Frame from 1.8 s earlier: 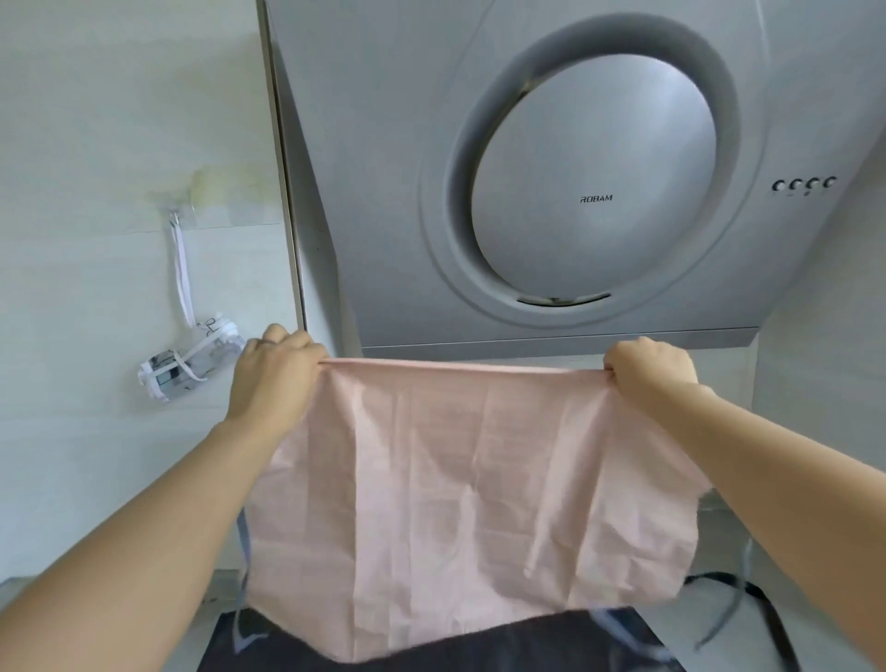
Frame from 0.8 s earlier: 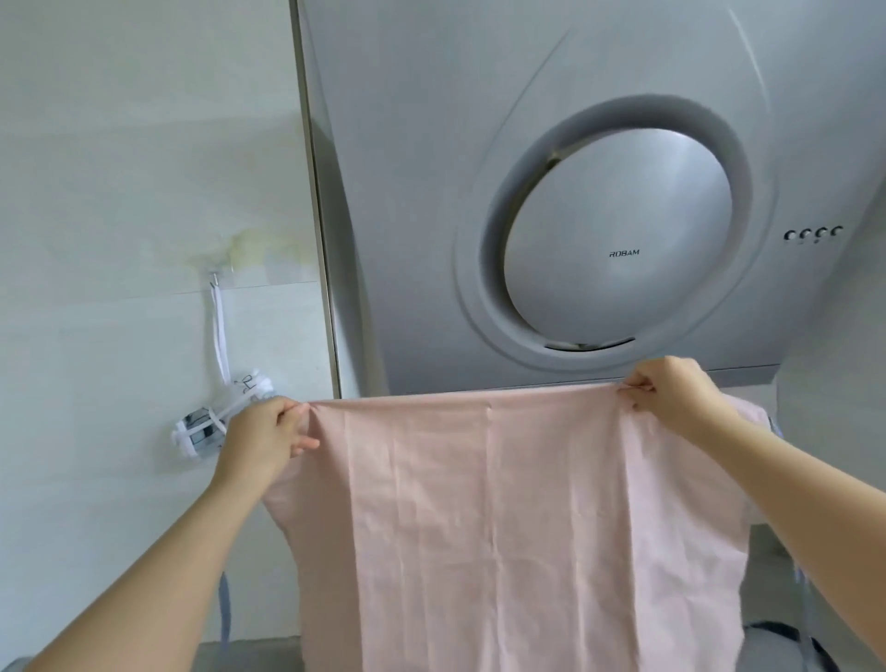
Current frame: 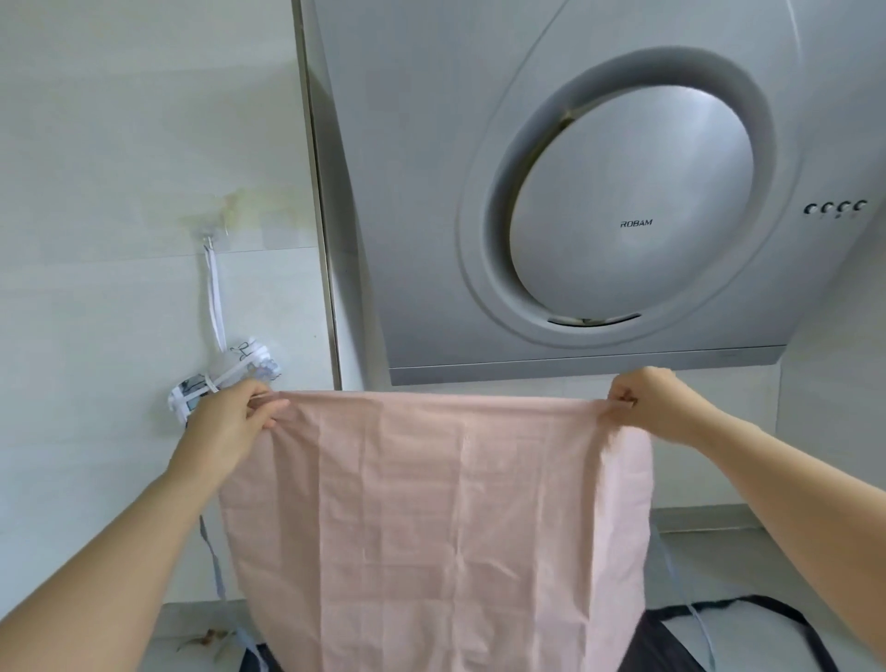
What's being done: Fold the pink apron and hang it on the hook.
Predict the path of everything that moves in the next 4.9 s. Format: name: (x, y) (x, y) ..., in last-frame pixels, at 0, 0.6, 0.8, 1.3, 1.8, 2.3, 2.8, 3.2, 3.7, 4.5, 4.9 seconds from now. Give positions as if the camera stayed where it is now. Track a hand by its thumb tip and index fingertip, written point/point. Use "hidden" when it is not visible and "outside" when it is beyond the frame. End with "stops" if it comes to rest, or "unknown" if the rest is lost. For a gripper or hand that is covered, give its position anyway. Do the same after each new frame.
pink apron with blue straps: (443, 527) (447, 500) (467, 514) (480, 486) (491, 550) (490, 536) outside outside outside outside outside
left hand: (278, 401)/(271, 412) (270, 384)/(285, 389) (277, 410)/(294, 409) (272, 383)/(282, 373) (311, 425)/(310, 444) (262, 591)/(280, 555) outside outside outside (337, 649)/(331, 654) outside
right hand: (602, 421)/(615, 414) (637, 350)/(619, 354) (646, 367)/(630, 354) (665, 361)/(653, 333) (615, 413)/(599, 404) (661, 537)/(641, 508) outside outside outside (579, 632)/(610, 650) outside

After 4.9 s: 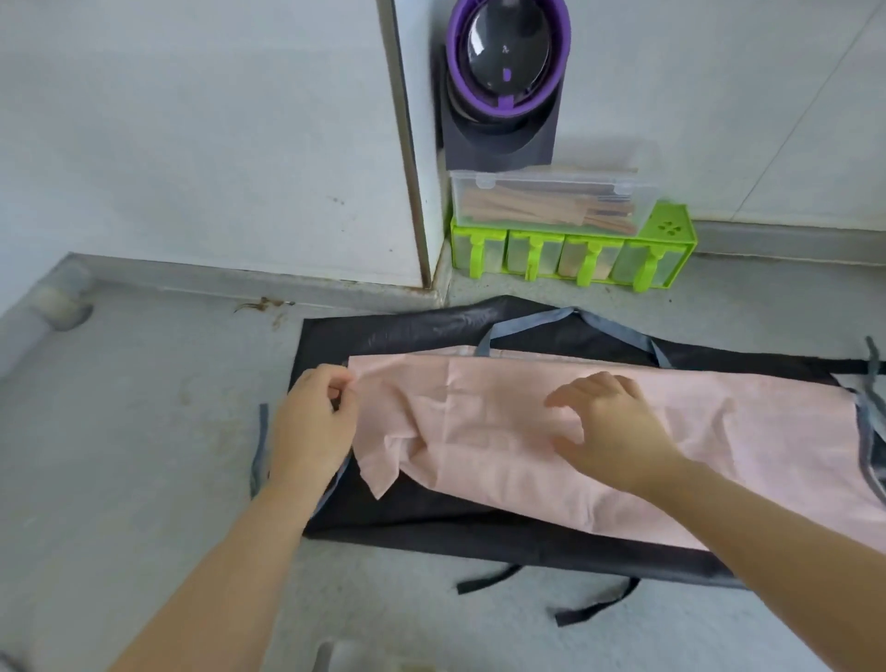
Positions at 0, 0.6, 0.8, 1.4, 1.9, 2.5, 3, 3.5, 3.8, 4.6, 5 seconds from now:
pink apron with blue straps: (595, 443) (577, 452) (570, 448) (564, 450) (524, 441) (513, 435) (508, 449) (564, 447) (564, 447) (549, 450) (551, 446)
left hand: (350, 383)/(355, 375) (345, 452)/(359, 455) (306, 452)/(327, 451) (337, 444)/(324, 410) (342, 387)/(336, 373) (350, 381)/(370, 401) (240, 357)/(232, 330) (493, 443)/(501, 411) (562, 490)/(561, 445) (668, 474)/(632, 417) (588, 448)/(572, 397)
right hand: (546, 431)/(542, 398) (518, 510)/(479, 427) (527, 475)/(477, 413) (458, 444)/(461, 393) (463, 353)/(464, 358) (458, 352)/(458, 351) (458, 353)/(459, 350) (570, 462)/(573, 423) (621, 499)/(655, 457) outside (621, 444)/(615, 398)

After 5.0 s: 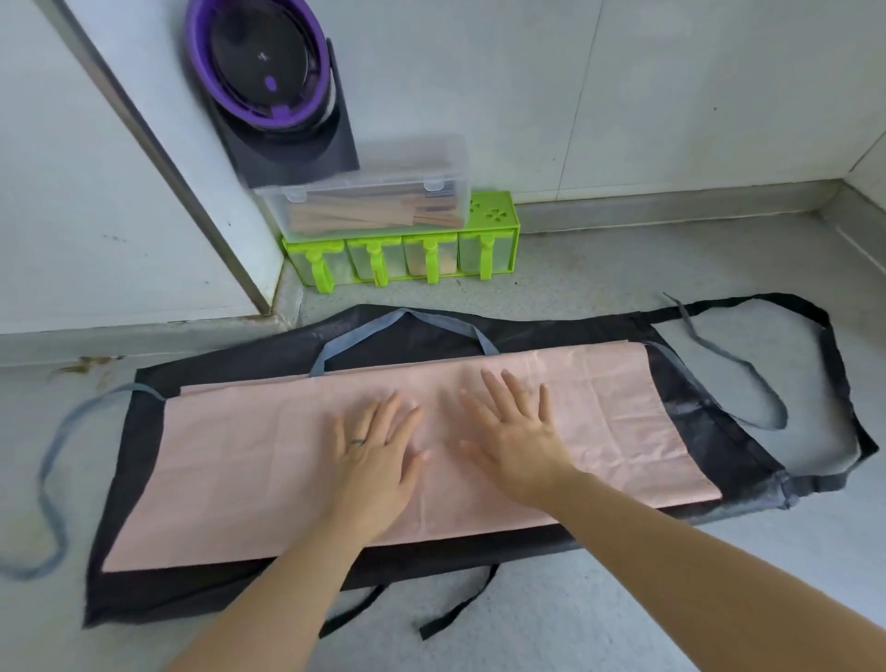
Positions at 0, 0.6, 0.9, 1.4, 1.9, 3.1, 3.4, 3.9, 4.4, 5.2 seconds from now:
pink apron with blue straps: (415, 450) (415, 450) (412, 451) (413, 447) (424, 442) (407, 490) (408, 485) (415, 486) stops
left hand: (428, 449)/(421, 397) (360, 441)/(353, 392) (358, 443)/(353, 406) (358, 443)/(354, 399) (294, 550)/(327, 501) (259, 460)/(258, 468) (219, 486)/(218, 482) (387, 504)/(401, 470) (393, 508)/(401, 466) (332, 564)/(365, 508)
right hand: (461, 436)/(463, 390) (450, 368)/(459, 343) (466, 316)/(451, 300) (427, 325)/(417, 306) (476, 559)/(430, 497) (484, 424)/(497, 444) (482, 427)/(501, 442) (482, 427)/(504, 428) (536, 407)/(556, 373) (465, 538)/(424, 493)

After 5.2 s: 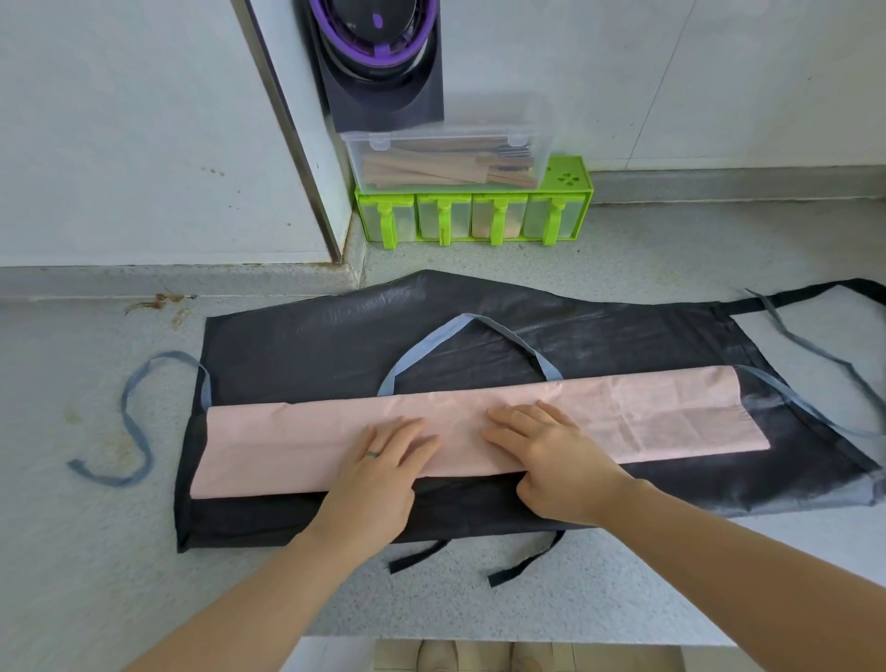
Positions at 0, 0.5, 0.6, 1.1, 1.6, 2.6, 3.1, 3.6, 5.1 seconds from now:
pink apron with blue straps: (478, 432) (475, 431) (476, 429) (476, 424) (473, 408) (487, 407) (495, 405) (485, 407) (176, 10)
left hand: (400, 500)/(431, 452) (362, 466)/(386, 417) (329, 459)/(345, 402) (324, 465)/(316, 394) (317, 394)/(314, 406) (469, 384)/(464, 378) (481, 382)/(465, 376) (466, 378)/(468, 398) unknown
right hand: (534, 484)/(490, 443) (558, 475)/(526, 442) (552, 460)/(516, 433) (535, 432)/(496, 413) (541, 382)/(547, 396) (565, 375)/(568, 382) (563, 372)/(567, 381) (487, 369)/(495, 395) unknown

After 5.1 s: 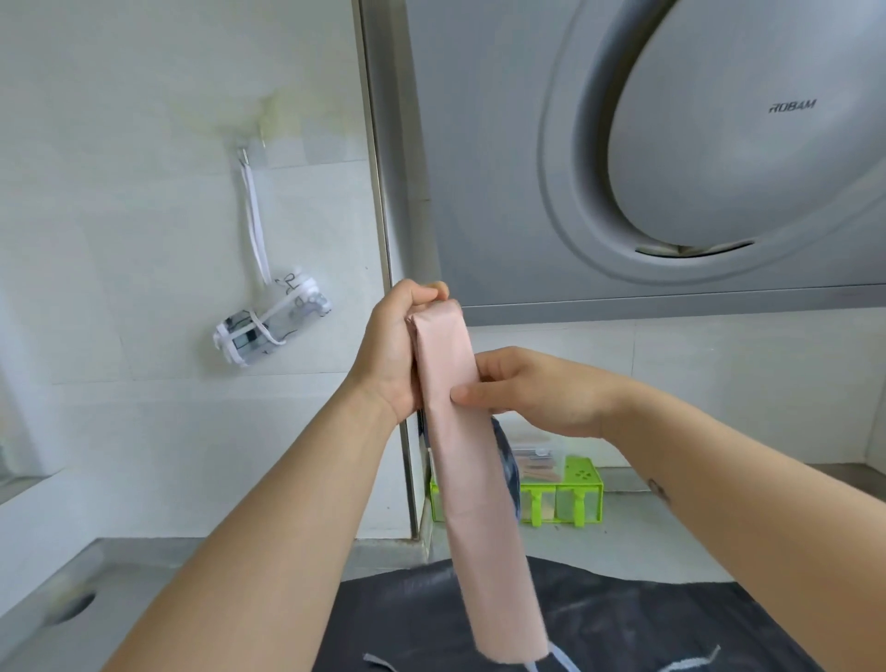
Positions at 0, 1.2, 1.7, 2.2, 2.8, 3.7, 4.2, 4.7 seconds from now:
pink apron with blue straps: (473, 478) (438, 403) (442, 409) (480, 364) (454, 418) (400, 334) (386, 291) (383, 290)
left hand: (441, 294)/(446, 302) (444, 348)/(447, 347) (453, 362)/(452, 354) (469, 411)/(479, 391) (418, 357)/(468, 408) (411, 338)/(421, 338) (402, 311)/(402, 297) (406, 314)/(401, 298)
right hand: (442, 393)/(440, 403) (453, 268)/(469, 288) (435, 357)/(428, 369) (481, 337)/(477, 335) (487, 377)/(450, 368) (450, 392)/(438, 396) (445, 378)/(438, 391) (449, 374)/(450, 387)

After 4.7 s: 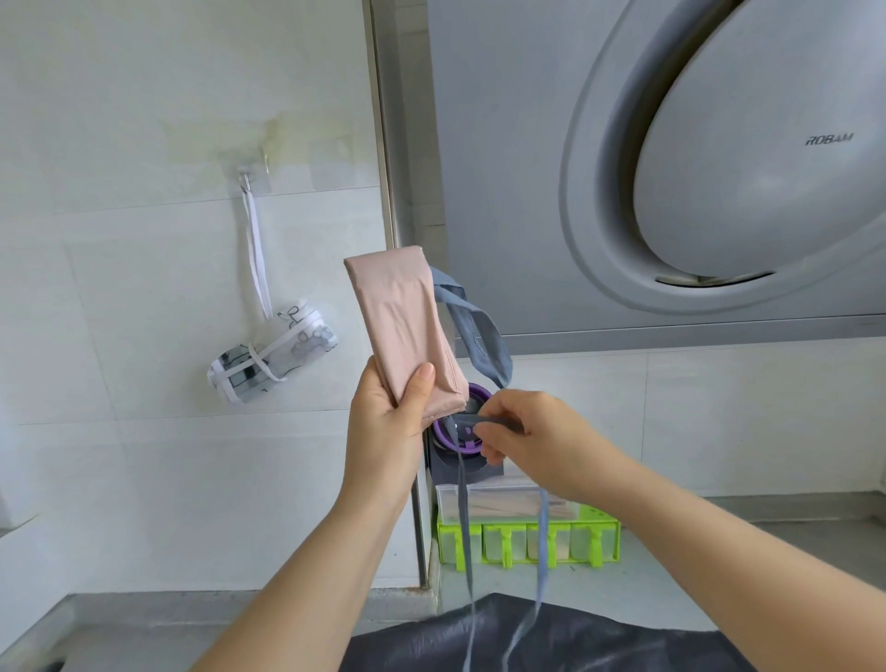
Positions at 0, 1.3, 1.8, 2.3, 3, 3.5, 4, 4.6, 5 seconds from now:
pink apron with blue straps: (407, 333) (478, 379) (441, 321) (409, 343) (404, 329) (466, 391) (407, 352) (422, 332) (455, 308)
left hand: (433, 360)/(427, 341) (469, 417)/(472, 390) (460, 365)/(467, 341) (419, 363)/(425, 355) (413, 351)/(423, 345) (457, 421)/(476, 403) (417, 370)/(427, 365) (422, 371)/(433, 369) (449, 351)/(459, 339)
right hand: (479, 424)/(481, 439) (493, 241)/(496, 281) (456, 368)/(455, 396) (480, 419)/(474, 425) (434, 431)/(434, 475) (474, 371)/(475, 382) (451, 479)/(461, 474) (452, 394)/(464, 414) (459, 360)/(450, 364)

